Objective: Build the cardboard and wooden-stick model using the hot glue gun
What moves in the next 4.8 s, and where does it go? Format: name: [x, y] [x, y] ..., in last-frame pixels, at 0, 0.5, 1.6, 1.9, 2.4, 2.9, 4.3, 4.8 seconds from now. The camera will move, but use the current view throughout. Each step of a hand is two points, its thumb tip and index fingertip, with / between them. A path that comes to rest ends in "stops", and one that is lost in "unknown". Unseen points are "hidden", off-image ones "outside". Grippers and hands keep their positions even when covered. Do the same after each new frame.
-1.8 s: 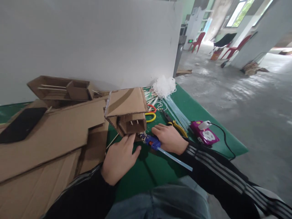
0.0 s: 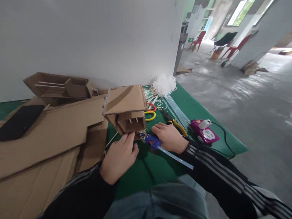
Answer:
blue hot glue gun: [153, 141] [153, 141] [153, 141] [154, 141] [153, 142] [154, 142] [170, 126] [190, 99]
right hand: [151, 139]/[154, 137] [151, 139]/[155, 136] [151, 140]/[155, 137] [152, 139]/[156, 137] [152, 139]/[156, 138] [152, 140]/[156, 138] [167, 130]/[169, 130] [190, 104]/[193, 101]

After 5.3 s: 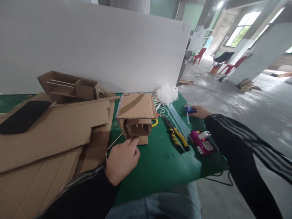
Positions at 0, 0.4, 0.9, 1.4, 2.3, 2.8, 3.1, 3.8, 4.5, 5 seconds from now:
right hand: [187, 115]/[190, 113] [189, 116]/[190, 110] [152, 139]/[152, 138] [151, 138]/[155, 145] [152, 141]/[159, 151] [147, 143]/[146, 142] [146, 145]/[144, 142] [146, 144]/[145, 143] [147, 144]/[145, 143] [146, 146]/[142, 145]

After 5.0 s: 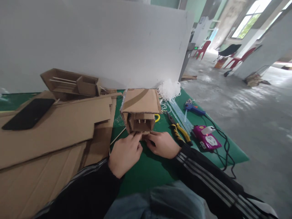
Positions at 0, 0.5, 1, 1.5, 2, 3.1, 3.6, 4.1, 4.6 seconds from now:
right hand: [148, 141]/[144, 141] [150, 140]/[147, 141] [149, 145]/[147, 146] [152, 132]/[151, 129] [144, 132]/[140, 129] [142, 131]/[139, 129] [142, 131]/[138, 129] [142, 132]/[138, 128] [142, 130]/[138, 125]

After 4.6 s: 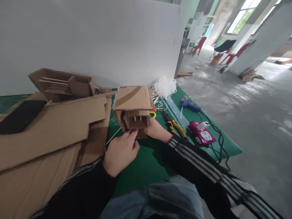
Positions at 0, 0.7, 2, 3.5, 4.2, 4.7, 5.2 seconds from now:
right hand: [137, 129]/[133, 124] [139, 129]/[133, 124] [145, 129]/[138, 129] [145, 129]/[139, 130] [146, 129]/[137, 129] [146, 129]/[138, 130] [143, 130]/[138, 128]

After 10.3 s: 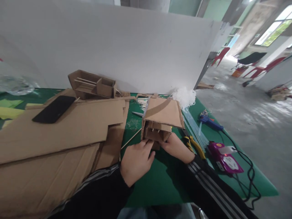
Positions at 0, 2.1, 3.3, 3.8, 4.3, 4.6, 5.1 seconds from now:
box-shaped cardboard model with sticks: [161, 120] [152, 118] stops
right hand: [158, 140]/[151, 135] [158, 142]/[154, 139] [157, 143]/[153, 138] [158, 142]/[154, 138] [158, 143]/[154, 137] [163, 138]/[160, 135] [164, 135]/[169, 121]

